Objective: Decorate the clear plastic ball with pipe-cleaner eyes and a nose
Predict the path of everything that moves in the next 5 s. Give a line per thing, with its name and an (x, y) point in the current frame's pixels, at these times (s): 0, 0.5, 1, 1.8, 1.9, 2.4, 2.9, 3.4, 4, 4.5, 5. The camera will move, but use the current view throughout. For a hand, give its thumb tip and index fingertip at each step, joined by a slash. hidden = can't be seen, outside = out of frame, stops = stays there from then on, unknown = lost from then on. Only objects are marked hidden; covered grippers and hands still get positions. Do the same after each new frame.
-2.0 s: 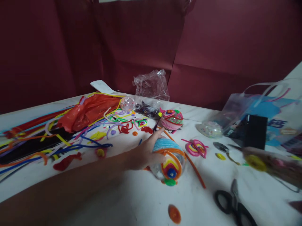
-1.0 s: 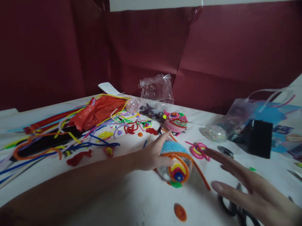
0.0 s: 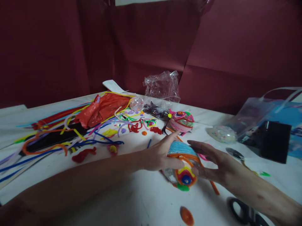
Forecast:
left hand: (188, 169)/(179, 131) (190, 172)/(179, 131) (189, 171)/(179, 131) (189, 159)/(181, 132) (188, 158)/(179, 132) (186, 158)/(178, 132) (187, 160)/(177, 131) (192, 160)/(185, 135) (188, 166)/(183, 134) (189, 169)/(183, 134) (188, 169)/(181, 133)
right hand: (189, 162)/(185, 143) (190, 163)/(186, 144) (187, 165)/(184, 142) (185, 165)/(183, 142) (184, 164)/(183, 142) (185, 164)/(183, 142) (182, 160)/(185, 140) stops

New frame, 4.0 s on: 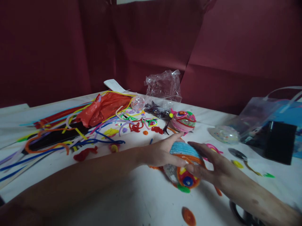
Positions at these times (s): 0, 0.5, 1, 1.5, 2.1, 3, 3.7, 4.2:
clear plastic ball decorated with blue and orange pipe cleaners: (183, 166) (183, 166) (184, 167) (184, 167) (178, 155) stops
left hand: (190, 167)/(185, 134) (191, 169)/(184, 134) (191, 169)/(183, 133) (191, 170)/(186, 133) (176, 142)/(172, 133) (170, 146)/(164, 135) (180, 156)/(162, 133) (180, 158)/(163, 133)
right hand: (185, 160)/(186, 142) (186, 159)/(185, 143) (185, 159)/(182, 144) (184, 156)/(181, 145) (189, 151)/(187, 137) (176, 156)/(174, 140) (176, 156)/(174, 139) (176, 141)/(172, 137)

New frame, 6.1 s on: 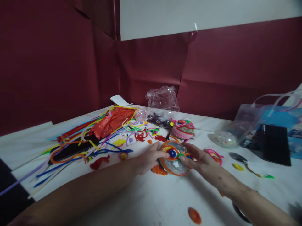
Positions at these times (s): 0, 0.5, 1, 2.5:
left hand: (171, 156)/(169, 146) (168, 157)/(167, 147) (168, 157)/(167, 147) (177, 165)/(160, 141)
right hand: (178, 152)/(179, 144) (175, 155)/(180, 140) (174, 152)/(177, 141) (172, 151)/(174, 141)

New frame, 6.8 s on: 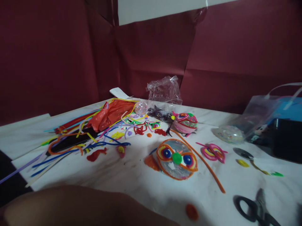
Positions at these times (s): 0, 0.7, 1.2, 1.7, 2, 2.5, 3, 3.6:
clear plastic ball decorated with blue and orange pipe cleaners: (176, 159) (176, 157) (179, 153) (182, 151) (183, 148) (188, 148) (183, 145) (180, 147)

